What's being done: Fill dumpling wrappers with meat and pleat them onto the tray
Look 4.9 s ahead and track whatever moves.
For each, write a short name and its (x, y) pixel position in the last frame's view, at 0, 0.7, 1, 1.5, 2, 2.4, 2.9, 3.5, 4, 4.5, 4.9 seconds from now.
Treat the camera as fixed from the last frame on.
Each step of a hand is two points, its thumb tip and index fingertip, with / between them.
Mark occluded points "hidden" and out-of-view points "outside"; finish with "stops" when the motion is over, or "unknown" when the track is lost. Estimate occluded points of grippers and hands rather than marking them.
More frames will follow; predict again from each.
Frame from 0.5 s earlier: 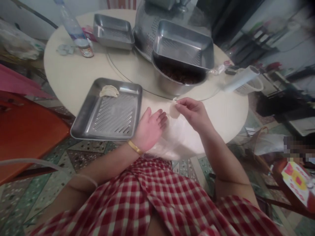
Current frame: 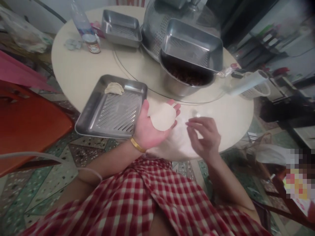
round dumpling wrapper: (163, 117) (158, 112) (158, 113) (159, 113) (165, 113) (163, 112) (161, 113) stops
long metal spoon: hidden (186, 84) (186, 81) (186, 75) (190, 75) (194, 75) (198, 77) (203, 77) (201, 78) (214, 77) (221, 75)
left hand: (147, 98)/(173, 101) (153, 90)/(170, 95) (152, 91)/(169, 94) (155, 89)/(171, 94) (151, 96)/(168, 97) (152, 94)/(170, 96) (156, 94)/(171, 98) stops
right hand: (189, 128)/(185, 125) (187, 86)/(185, 83) (198, 71)/(193, 76) (184, 75)/(180, 76) unknown

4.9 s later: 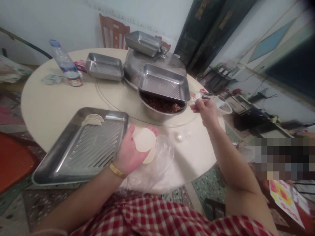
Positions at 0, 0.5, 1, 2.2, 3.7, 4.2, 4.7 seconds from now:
round dumpling wrapper: (144, 140) (145, 140) (147, 136) (151, 138) stops
long metal spoon: (190, 105) (186, 106) (186, 108) (171, 145) (172, 140) (173, 144) (170, 145)
left hand: (135, 127)/(150, 127) (135, 128)/(151, 128) (136, 123)/(152, 123) (136, 126)/(157, 125) (143, 130)/(156, 127) (148, 130)/(154, 129) (151, 134)/(154, 131)
right hand: (195, 97)/(195, 103) (196, 97)/(193, 104) (195, 98)/(192, 104) (185, 156)/(181, 155) (187, 145)/(184, 147) (185, 154)/(182, 153) (179, 151)/(175, 149)

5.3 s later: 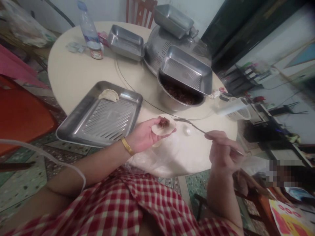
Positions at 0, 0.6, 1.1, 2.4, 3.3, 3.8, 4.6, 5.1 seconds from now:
round dumpling wrapper: (164, 125) (162, 128) (163, 128) (173, 138) (176, 144) (172, 138) (174, 134) (174, 142)
long metal spoon: (203, 132) (190, 135) (191, 133) (197, 100) stops
left hand: (161, 120)/(166, 119) (160, 119)/(171, 121) (156, 117)/(173, 122) (165, 123)/(184, 131) (168, 125)/(187, 134) (163, 118)/(185, 127) (164, 116)/(188, 123) (164, 121)/(187, 133)
right hand: (219, 144)/(217, 142) (205, 147)/(201, 145) (204, 144)/(201, 142) (209, 129)/(201, 129) (202, 147)/(193, 134) (200, 154)/(189, 137) (174, 169)/(165, 152) (188, 146)/(173, 135)

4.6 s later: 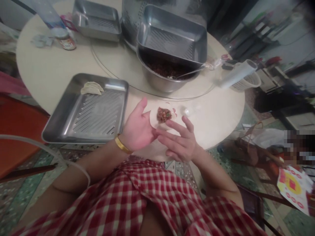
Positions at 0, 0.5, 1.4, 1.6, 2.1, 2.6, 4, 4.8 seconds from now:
round dumpling wrapper: (163, 117) (164, 126) (168, 126) (169, 126) (164, 122) (164, 119) (162, 129) (164, 128)
left hand: (149, 100)/(177, 102) (151, 105)/(175, 113) (156, 106)/(182, 115) (156, 106)/(181, 113) (153, 106)/(175, 113) (148, 104)/(175, 105) (168, 124)/(173, 123) (175, 131)/(179, 128)
right hand: (165, 154)/(155, 137) (173, 128)/(157, 118) (204, 100)/(198, 100) (204, 112)/(190, 103) (164, 142)/(153, 124) (158, 152)/(152, 137) (166, 135)/(163, 140) (171, 126)/(169, 121)

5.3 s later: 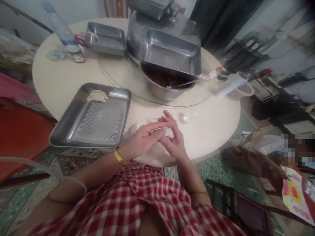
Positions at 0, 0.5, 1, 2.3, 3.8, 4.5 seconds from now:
round dumpling wrapper: (165, 132) (166, 127) (160, 130) (153, 134) (150, 134) (148, 134)
left hand: (167, 129)/(174, 126) (160, 130)/(166, 117) (155, 129)/(158, 126) (149, 134)/(150, 137) (142, 133)/(143, 134) (144, 133)/(144, 133)
right hand: (160, 137)/(161, 118) (162, 129)/(161, 122) (161, 131)/(159, 124) (154, 135)/(151, 133) (152, 135)/(149, 131) (148, 137)/(144, 134)

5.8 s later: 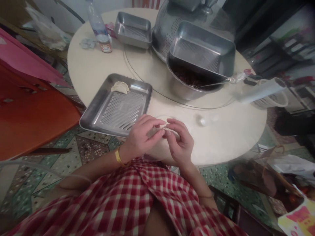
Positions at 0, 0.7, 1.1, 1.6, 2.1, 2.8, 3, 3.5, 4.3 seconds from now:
left hand: (163, 130)/(165, 128) (159, 130)/(158, 129) (161, 134)/(162, 120) (164, 129)/(169, 125) (165, 135)/(168, 128) (167, 133)/(168, 129) (166, 132)/(165, 128) (164, 129)/(169, 128) (168, 133)/(171, 132)
right hand: (167, 132)/(166, 127) (168, 131)/(167, 125) (165, 136)/(165, 122) (166, 141)/(168, 110) (176, 133)/(173, 132) (176, 129)/(173, 131) (173, 131)/(171, 133) (178, 135)/(176, 130) (177, 134)/(174, 135)

